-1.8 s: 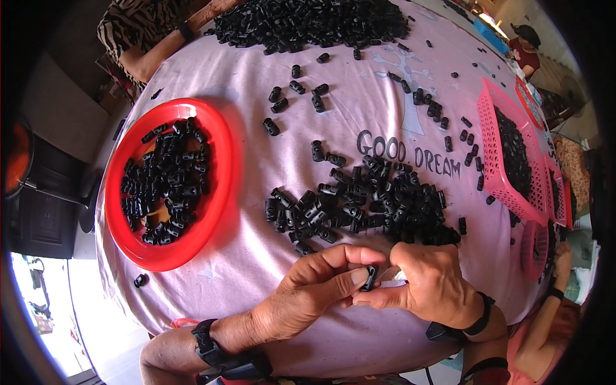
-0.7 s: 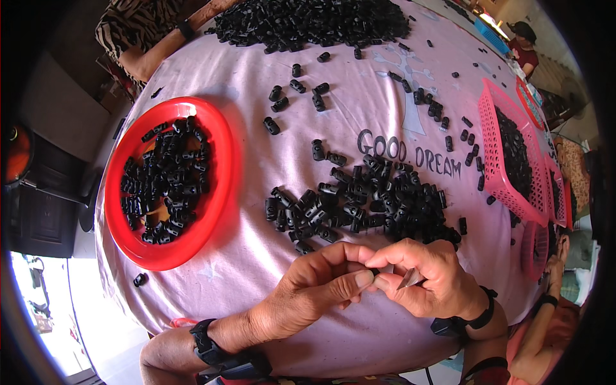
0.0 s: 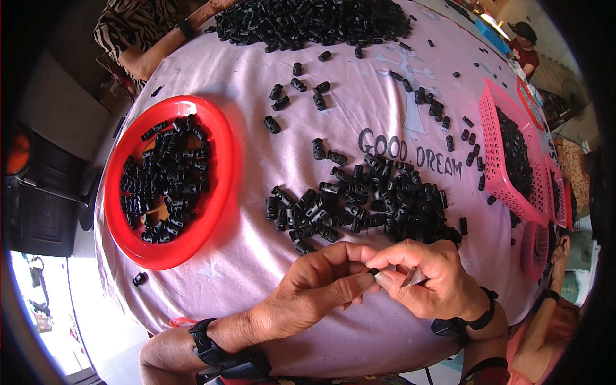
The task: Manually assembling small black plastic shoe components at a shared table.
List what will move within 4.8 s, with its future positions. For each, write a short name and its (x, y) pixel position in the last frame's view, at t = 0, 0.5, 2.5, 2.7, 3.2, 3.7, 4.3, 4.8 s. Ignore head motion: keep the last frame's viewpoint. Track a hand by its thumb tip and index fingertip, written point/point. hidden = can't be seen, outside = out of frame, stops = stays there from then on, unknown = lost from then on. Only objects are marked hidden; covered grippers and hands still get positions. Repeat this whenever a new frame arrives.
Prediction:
small metal trimming blade: (413, 277) (414, 278) (420, 268) (423, 267) (423, 266) (422, 270) (402, 272) (395, 273)
left hand: (367, 281)/(380, 256) (368, 281)/(379, 254) (365, 269)/(380, 258) (368, 270)/(379, 261) (366, 272)/(382, 262) (367, 273)/(381, 265) (358, 268)/(376, 260) (364, 270)/(380, 260)
right hand: (383, 273)/(378, 262) (384, 287)/(379, 262) (388, 277)/(380, 253) (387, 276)/(381, 254) (389, 270)/(376, 252) (385, 278)/(374, 256) (372, 297)/(394, 267) (365, 299)/(393, 265)

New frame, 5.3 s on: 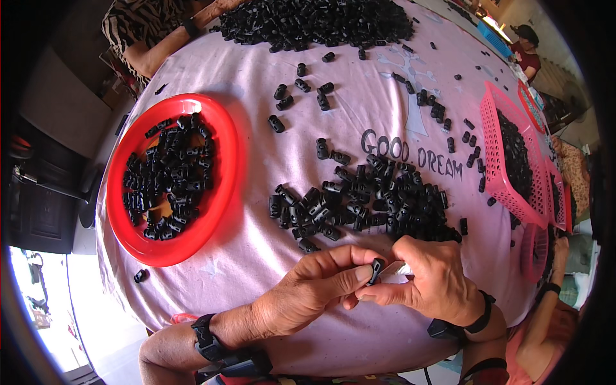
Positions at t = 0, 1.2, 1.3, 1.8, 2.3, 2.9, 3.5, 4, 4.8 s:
small black plastic clip: (375, 271) (377, 271) (377, 271) (375, 270) (374, 270) (376, 277) (379, 270) (303, 214) hidden
small metal trimming blade: (396, 271) (395, 273) (395, 273) (393, 275) (415, 271) (424, 271) (423, 269) (438, 260) (400, 270)
left hand: (364, 272)/(380, 260) (365, 274)/(381, 261) (366, 274)/(381, 261) (364, 272)/(379, 261) (362, 271)/(379, 261) (367, 270)/(384, 271) (368, 273)/(384, 275) (289, 227)/(303, 208) (316, 263)/(328, 244)
right hand: (367, 300)/(398, 264) (364, 300)/(409, 270) (363, 301)/(407, 270) (361, 300)/(405, 270) (377, 292)/(396, 262) (386, 272)/(381, 258) (387, 270)/(386, 262) (404, 257)/(405, 250) (384, 274)/(388, 261)

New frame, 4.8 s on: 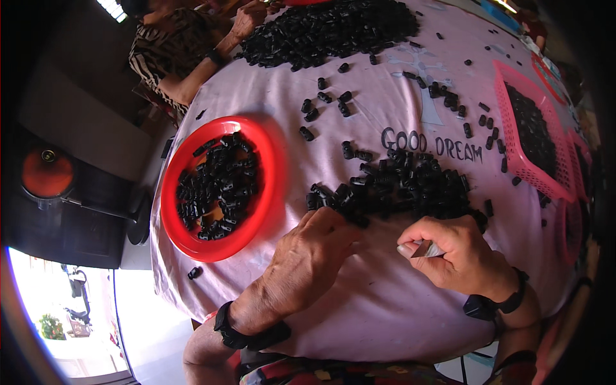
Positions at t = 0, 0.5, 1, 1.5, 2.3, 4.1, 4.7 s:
small black plastic clip: hidden (379, 246) (386, 253) (392, 250) (393, 250) (395, 260) (396, 259)
small metal trimming blade: (424, 250) (434, 246) (425, 260) (434, 255) (435, 258) (416, 258) (416, 258)
left hand: (350, 251)/(359, 232) (372, 232)/(385, 224) (381, 244)/(394, 236) (382, 248)/(394, 236) (387, 265)/(397, 237) (386, 263)/(404, 244) (387, 261)/(405, 242)
right hand: (410, 256)/(411, 242) (407, 259)/(405, 227) (393, 279)/(395, 233) (400, 272)/(398, 231) (402, 267)/(398, 230) (389, 284)/(402, 244) (389, 284)/(412, 246)

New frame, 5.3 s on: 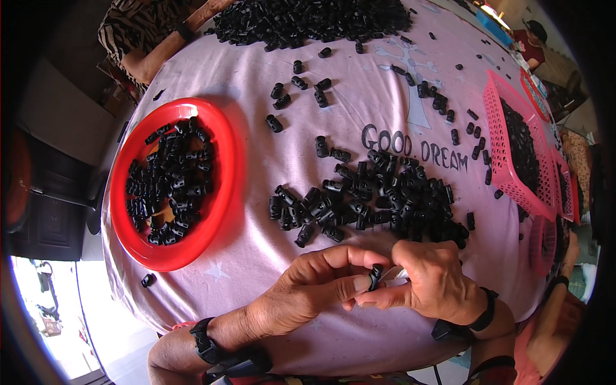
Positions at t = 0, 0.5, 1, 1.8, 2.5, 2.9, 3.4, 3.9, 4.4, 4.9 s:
small metal trimming blade: (394, 276) (392, 279) (395, 276) (394, 277) (422, 280) (420, 280) (418, 281) (422, 282) stops
right hand: (361, 304)/(403, 269) (356, 305)/(396, 269) (360, 306)/(406, 270) (361, 302)/(403, 269) (385, 282)/(383, 263) (388, 275)/(382, 263) (387, 278)/(386, 267) stops

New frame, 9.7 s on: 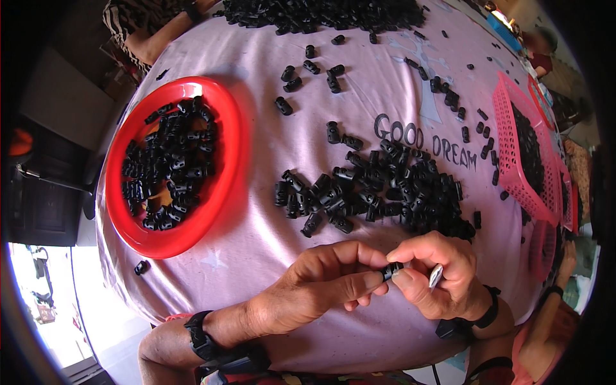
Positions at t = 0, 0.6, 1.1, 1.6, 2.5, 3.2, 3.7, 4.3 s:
small metal trimming blade: (435, 276) (438, 270) (437, 272) (437, 270) (433, 274) (436, 269) (435, 269) (422, 274)
right hand: (401, 275)/(399, 256) (402, 270)/(397, 247) (401, 269)/(400, 251) (400, 271)/(398, 252) (398, 272)/(395, 257) (402, 269)/(390, 253) (395, 280)/(402, 247) (377, 297)/(396, 259)

